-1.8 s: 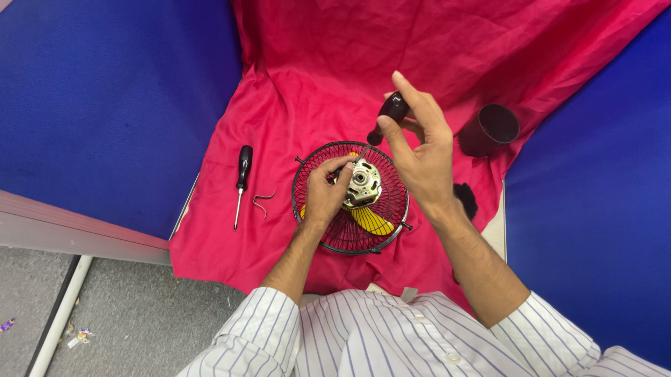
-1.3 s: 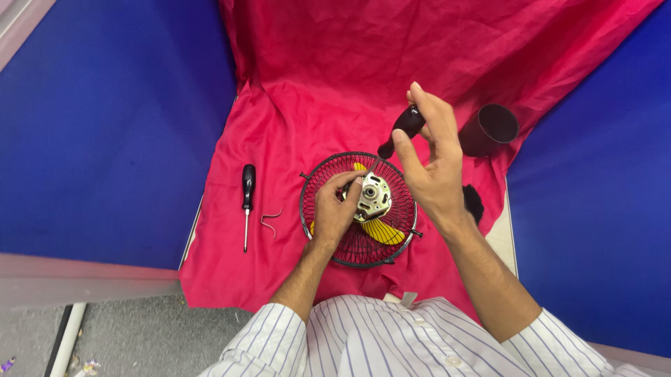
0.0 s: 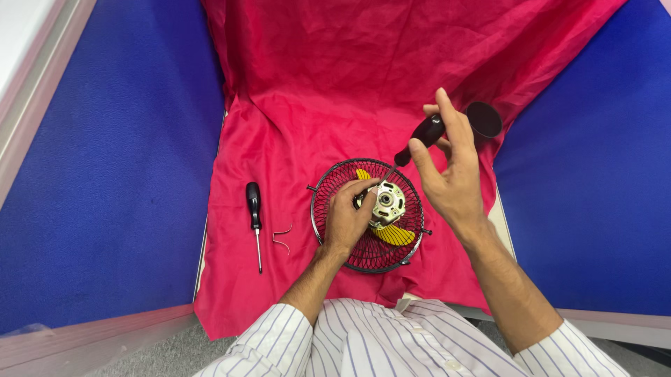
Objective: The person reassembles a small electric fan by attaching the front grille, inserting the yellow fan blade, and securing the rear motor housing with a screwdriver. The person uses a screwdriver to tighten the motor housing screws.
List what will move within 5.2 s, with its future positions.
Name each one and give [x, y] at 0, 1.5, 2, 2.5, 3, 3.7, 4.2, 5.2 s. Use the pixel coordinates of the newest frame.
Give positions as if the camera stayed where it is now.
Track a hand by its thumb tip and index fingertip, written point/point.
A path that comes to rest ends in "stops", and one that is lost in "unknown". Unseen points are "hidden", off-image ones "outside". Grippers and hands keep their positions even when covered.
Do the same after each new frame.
black-handled screwdriver: [411, 150] [409, 158] [411, 158] [406, 158] [410, 159] [459, 222] [452, 243] [440, 233]
small fan with black grille and yellow blades: [369, 214] [371, 216] [371, 218] [366, 216] [367, 217] [381, 228] [377, 223] [369, 220]
left hand: [375, 191]/[376, 180] [374, 195]/[374, 182] [375, 197]/[376, 184] [372, 195]/[373, 184] [375, 196]/[376, 185] [383, 209]/[383, 197] [393, 220]/[382, 202] [365, 204]/[358, 193]
right hand: [411, 144]/[439, 93] [406, 157]/[418, 113] [404, 151]/[417, 112] [404, 145]/[426, 108] [403, 150]/[430, 107] [437, 211]/[439, 200] [433, 225]/[430, 212] [426, 237]/[426, 224]

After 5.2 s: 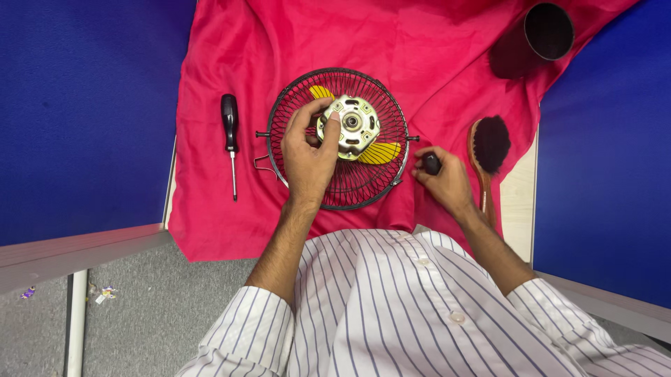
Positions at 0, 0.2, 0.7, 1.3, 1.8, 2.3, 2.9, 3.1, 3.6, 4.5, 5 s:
black-handled screwdriver: [432, 167] [431, 169] [442, 160] [445, 145] [397, 136] [402, 147] [404, 148] [404, 146] [401, 147] [416, 134] [434, 143]
small fan with black grille and yellow blades: [340, 137] [340, 139] [336, 140] [335, 140] [328, 141] [331, 141] [330, 139] [329, 139] [330, 142] [330, 145] [326, 140]
left hand: [335, 116]/[329, 101] [334, 117]/[330, 101] [329, 114]/[325, 100] [327, 114]/[321, 100] [324, 115]/[317, 101] [336, 122]/[327, 102] [356, 140]/[355, 126] [355, 139]/[354, 128] [359, 139]/[356, 123] [362, 136]/[359, 128] [351, 100]/[347, 90]
right hand: [416, 170]/[419, 155] [418, 172]/[420, 157] [433, 163]/[435, 148] [425, 138]/[430, 119] [355, 130]/[356, 105] [359, 130]/[360, 97] [363, 129]/[361, 101] [365, 128]/[362, 102] [364, 126]/[365, 104] [378, 86]/[376, 69] [410, 88]/[410, 77]

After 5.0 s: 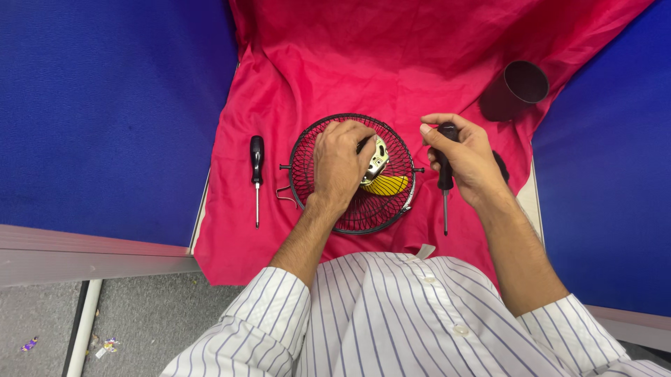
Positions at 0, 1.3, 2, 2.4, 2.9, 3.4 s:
black-handled screwdriver: [446, 174] [429, 172] [427, 176] stops
left hand: [374, 139]/[370, 133] [379, 142]/[374, 140] [379, 147]/[374, 144] [383, 150]/[377, 146] [379, 147]/[377, 139] [378, 142]/[379, 134]
right hand: [423, 129]/[422, 122] [406, 127]/[404, 123] [403, 133]/[401, 129] [401, 137]/[399, 132] stops

